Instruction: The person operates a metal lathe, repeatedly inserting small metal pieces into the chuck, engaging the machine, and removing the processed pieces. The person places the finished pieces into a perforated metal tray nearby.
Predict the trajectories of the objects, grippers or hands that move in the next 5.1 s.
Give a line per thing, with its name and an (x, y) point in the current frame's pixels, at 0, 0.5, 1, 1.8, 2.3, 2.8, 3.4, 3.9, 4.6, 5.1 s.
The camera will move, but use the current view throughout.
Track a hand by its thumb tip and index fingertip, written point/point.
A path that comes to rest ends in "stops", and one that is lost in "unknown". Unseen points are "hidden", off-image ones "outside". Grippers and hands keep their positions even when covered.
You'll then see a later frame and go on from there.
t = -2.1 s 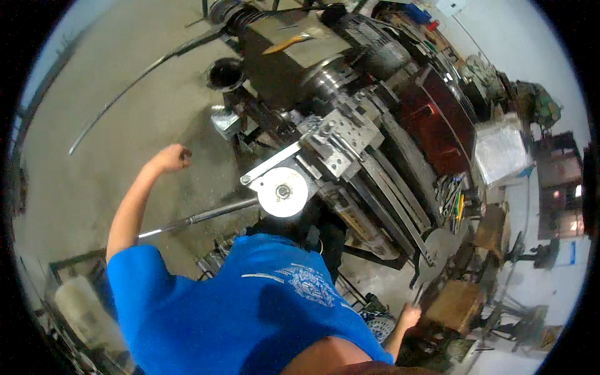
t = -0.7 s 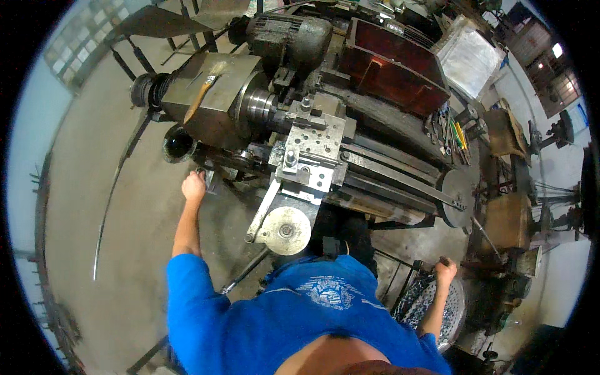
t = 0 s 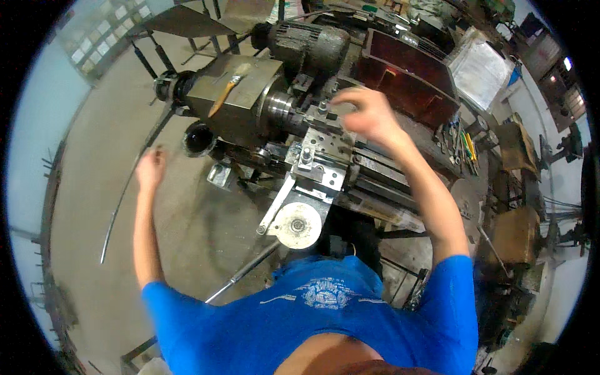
long steel collet lever: (137, 163) (157, 189) (174, 184) (174, 184) (174, 184) (174, 184) (174, 184) (174, 184) (174, 184) (168, 155)
small steel nut: hidden (291, 109) (324, 158) (365, 177) (365, 174) (358, 175) (359, 174) (361, 175) (432, 64) hidden
left hand: (165, 157)/(159, 153) (158, 214)/(149, 225) (285, 161)/(281, 137) (365, 177)/(364, 165) (360, 170)/(365, 163) (356, 173)/(361, 162) (349, 169)/(360, 163) (359, 175)/(364, 164) (181, 169)/(178, 150) (147, 189)/(149, 187)
right hand: (348, 121)/(340, 103) (297, 118)/(296, 110) (337, 188)/(327, 170) (373, 211)/(364, 190) (371, 206)/(362, 183) (365, 204)/(356, 186) (367, 201)/(357, 183) (366, 202)/(357, 187) (424, 91)/(426, 68) (474, 215)/(479, 204)

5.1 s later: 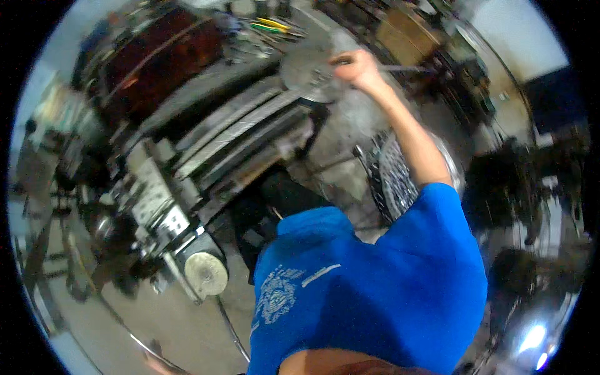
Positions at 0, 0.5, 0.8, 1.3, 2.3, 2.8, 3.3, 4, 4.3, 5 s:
long steel collet lever: (120, 323) (121, 323) (122, 322) (138, 337) (141, 344) (141, 348) (125, 344) stops
steel feed lever with dark disc: (398, 68) (398, 68) (398, 68) (398, 68) (398, 68) (398, 68) (398, 68) (398, 68) (398, 68) (378, 72)
perforated steel tool slide: (152, 199) (152, 199) (152, 199) (152, 199) (152, 199) (152, 199) (152, 199) (152, 199) (152, 199) (165, 188)
small steel nut: hidden hidden hidden (241, 106) (123, 206) (109, 205) (114, 204) (118, 208) stops
right hand: (336, 73)/(331, 58) (409, 154)/(413, 153) (408, 153)/(413, 155) (270, 120)/(247, 111) (126, 208)/(124, 194) (112, 211)/(111, 199) (114, 207)/(114, 196) (213, 119)/(200, 114) (312, 92)/(302, 85) (391, 78)/(391, 69)

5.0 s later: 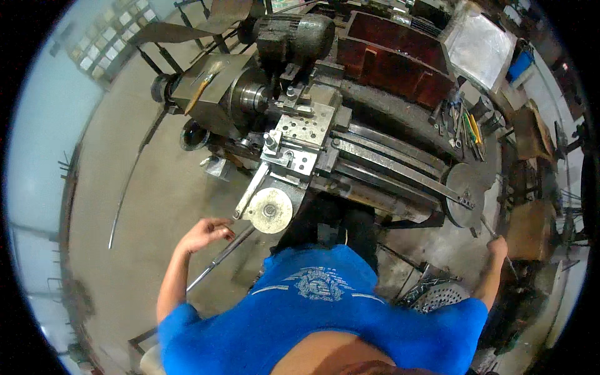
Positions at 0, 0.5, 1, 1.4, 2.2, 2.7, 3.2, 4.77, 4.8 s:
long steel collet lever: (133, 167) (133, 167) (133, 167) (133, 167) (133, 167) (133, 167) (133, 167) (160, 148) (161, 145)
steel feed lever with pale disc: (223, 255) (235, 244) (237, 242) (236, 242) (231, 249) stops
steel feed lever with dark disc: (491, 232) (470, 255) (468, 251) (490, 232) (492, 253) stops
left hand: (227, 233)/(231, 224) (244, 249)/(246, 246) (241, 248)/(245, 245) (239, 248)/(244, 245) (212, 168)/(205, 168) (215, 170)/(210, 169) (157, 152)/(152, 147) (162, 181)/(164, 173) (163, 181)/(164, 173)
right hand: (492, 244)/(499, 238) (465, 271)/(471, 270) (461, 269)/(469, 270) (492, 242)/(499, 238) (478, 261)/(488, 254) (481, 223)/(485, 215) (304, 103)/(297, 89) (463, 297)/(469, 288) (457, 300)/(462, 294)

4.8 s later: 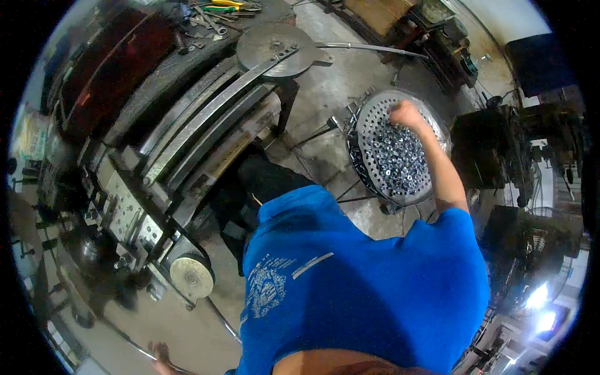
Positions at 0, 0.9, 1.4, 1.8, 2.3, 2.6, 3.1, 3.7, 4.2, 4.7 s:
long steel collet lever: (127, 337) (157, 374) (157, 374) (157, 374) (157, 374) (157, 374) (162, 362) (140, 358) stops
small steel nut: hidden (358, 84) (123, 231) (115, 251) (105, 264) (94, 235) (100, 231) (98, 226) (96, 234) (96, 234)
left hand: (159, 347)/(153, 341) (149, 345)/(139, 344) (129, 222)/(117, 206) (112, 254)/(106, 221) (102, 269)/(97, 241) (123, 339)/(114, 329) (180, 363)/(178, 364) outside (151, 334)/(147, 334) (157, 296)/(154, 294)
right hand: (392, 108)/(389, 100) (364, 95)/(356, 83) (167, 234)/(134, 234) (158, 240)/(127, 247) (130, 250)/(113, 258) (105, 227)/(99, 227) (105, 222)/(102, 222) (106, 222)/(103, 216) (100, 217)/(91, 218) (285, 55)/(274, 46)

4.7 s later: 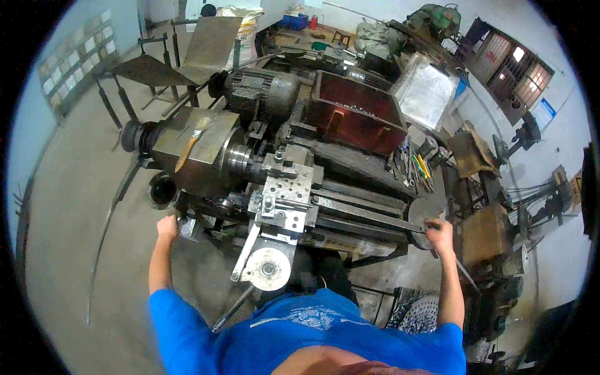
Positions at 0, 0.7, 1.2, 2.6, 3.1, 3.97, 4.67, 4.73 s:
long steel collet lever: (111, 212) (111, 212) (111, 212) (111, 212) (111, 212) (110, 218) (125, 231) (131, 218)
steel feed lever with dark disc: (466, 274) (451, 258) (438, 272) (451, 257) (459, 265) stops
perforated steel tool slide: (288, 187) (281, 189) (276, 189) (284, 192) (289, 189) stops
small steel nut: (252, 162) (252, 162) (252, 162) (252, 162) (252, 162) (249, 157) (353, 86) (374, 97)
left hand: (172, 225)/(171, 222) (204, 280)/(205, 270) (238, 307)/(237, 301) (182, 244)/(175, 239) (189, 218)/(185, 222) (98, 238)/(99, 249) (131, 245)/(130, 242) (132, 240)/(130, 238)
right hand: (428, 231)/(428, 221) (455, 268)/(459, 263) (437, 293)/(443, 290) (452, 266)/(459, 262) (436, 276)/(438, 271) (256, 169)/(256, 160) (358, 120)/(357, 106) (362, 131)/(362, 114)

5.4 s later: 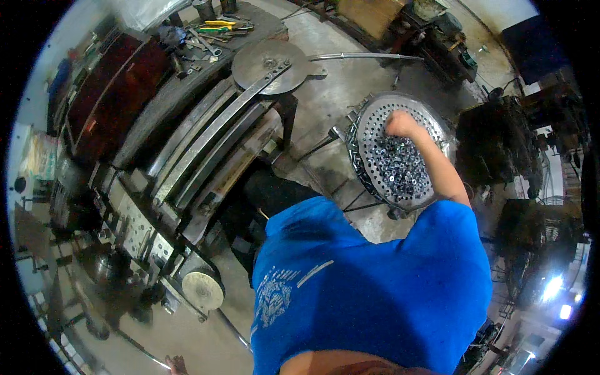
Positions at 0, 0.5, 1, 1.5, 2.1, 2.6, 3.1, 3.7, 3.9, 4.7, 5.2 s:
long steel collet lever: (131, 341) (154, 364) outside outside outside outside (173, 371) (160, 374) (155, 374) stops
steel feed lever with dark disc: (358, 55) (358, 55) (358, 55) (358, 55) (358, 55) hidden hidden hidden hidden (333, 55) (350, 55)
small metal switch handle: (173, 305) (173, 305) (173, 305) (173, 305) (173, 305) (173, 305) (173, 305) (173, 305) (173, 305) (170, 314) (160, 322)
small steel nut: hidden hidden (147, 244) (138, 249) (127, 261) (113, 241) (117, 239) (118, 232) (117, 237) (115, 247) (115, 247)
left hand: (166, 349)/(170, 349) (173, 358)/(163, 360) (146, 259)/(161, 255) (131, 264)/(142, 257) (122, 276)/(132, 270) (149, 366)/(143, 363) outside/(193, 373) outside outside (184, 319)/(177, 318) (238, 324)/(230, 317)
right hand: (390, 126)/(393, 124) (374, 109)/(373, 105) (179, 260)/(160, 270) (165, 267)/(144, 273) (150, 278)/(134, 282) (120, 244)/(115, 244) (120, 244)/(117, 243) (118, 240)/(114, 234) (117, 241)/(112, 238) (336, 57)/(328, 42) (364, 61)/(362, 50)

